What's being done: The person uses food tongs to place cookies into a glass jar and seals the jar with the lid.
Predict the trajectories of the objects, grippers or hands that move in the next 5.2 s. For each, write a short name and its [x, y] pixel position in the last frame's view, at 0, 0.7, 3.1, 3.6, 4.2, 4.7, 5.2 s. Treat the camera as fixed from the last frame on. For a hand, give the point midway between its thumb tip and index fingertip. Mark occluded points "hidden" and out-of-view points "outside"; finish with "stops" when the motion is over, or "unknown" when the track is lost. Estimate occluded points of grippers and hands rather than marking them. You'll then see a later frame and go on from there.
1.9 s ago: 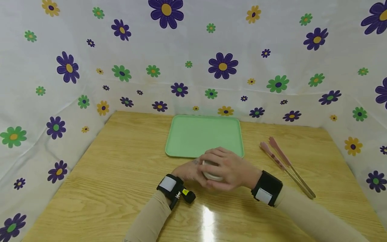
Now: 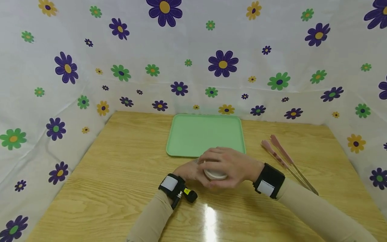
right hand: [198, 173] [196, 170] [193, 165] [199, 174] [197, 172] [197, 170] [198, 166]

